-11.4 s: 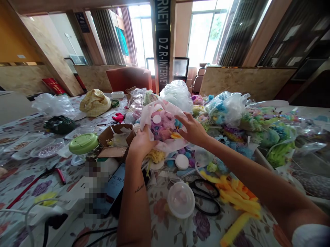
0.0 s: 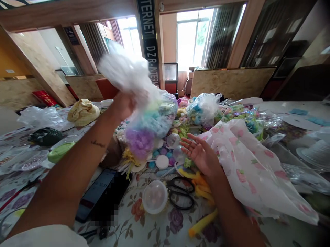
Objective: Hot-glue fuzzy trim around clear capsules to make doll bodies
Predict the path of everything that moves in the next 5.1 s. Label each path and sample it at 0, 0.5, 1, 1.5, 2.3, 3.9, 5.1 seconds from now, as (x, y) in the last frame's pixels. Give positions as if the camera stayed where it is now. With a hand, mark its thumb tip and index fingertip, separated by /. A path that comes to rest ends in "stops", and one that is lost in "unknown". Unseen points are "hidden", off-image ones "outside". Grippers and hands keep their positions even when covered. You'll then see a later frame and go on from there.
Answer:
clear plastic bag of colorful ruffled trim: (140, 113) (166, 138) (159, 135) (153, 134) (150, 140) (152, 133) (155, 133)
left hand: (144, 90)/(152, 91) (150, 146)/(170, 131) (113, 125)/(119, 116) (161, 147)/(167, 129) (151, 142)/(155, 136) (127, 107)/(130, 98) (149, 123)/(149, 117)
right hand: (196, 136)/(190, 135) (193, 140)/(191, 140) (213, 133)/(209, 127) (188, 136)/(185, 142) (179, 138)/(177, 129) (176, 113)/(175, 106) (184, 140)/(186, 136)

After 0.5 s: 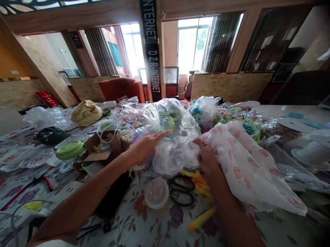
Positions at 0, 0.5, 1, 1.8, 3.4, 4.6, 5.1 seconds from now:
clear plastic bag of colorful ruffled trim: (168, 137) (162, 134) (156, 133) (153, 139) (155, 133) (156, 133) (151, 122)
left hand: (152, 145)/(171, 130) (119, 124)/(124, 116) (163, 146)/(168, 129) (154, 140)/(157, 136) (132, 108)/(134, 100) (151, 123)/(150, 118) (132, 89)/(130, 85)
right hand: (193, 139)/(191, 139) (211, 132)/(208, 128) (189, 135)/(186, 141) (180, 136)/(179, 128) (177, 114)/(176, 108) (184, 140)/(186, 137) (189, 128)/(186, 129)

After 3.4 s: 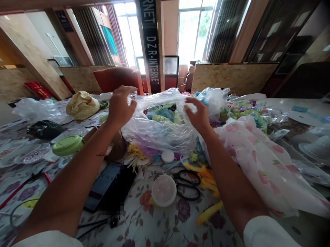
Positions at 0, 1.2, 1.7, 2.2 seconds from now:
clear plastic bag of colorful ruffled trim: (160, 127) (160, 127) (155, 115) (161, 120)
left hand: (134, 99)/(137, 90) (154, 116)/(153, 111) (133, 78)/(131, 72) (173, 125)/(175, 115)
right hand: (185, 106)/(183, 99) (189, 134)/(191, 131) (196, 122)/(192, 122) (199, 109)/(197, 102)

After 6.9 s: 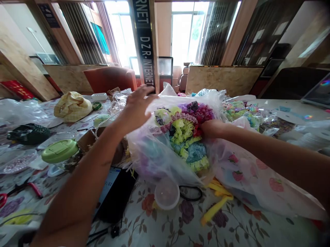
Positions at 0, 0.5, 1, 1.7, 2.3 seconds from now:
clear plastic bag of colorful ruffled trim: (173, 141) (169, 138) (170, 137) (176, 136) (175, 134)
left hand: (153, 112)/(156, 103) (145, 141)/(139, 146) (120, 136)/(125, 123) (146, 145)/(150, 127) (148, 167)/(152, 171)

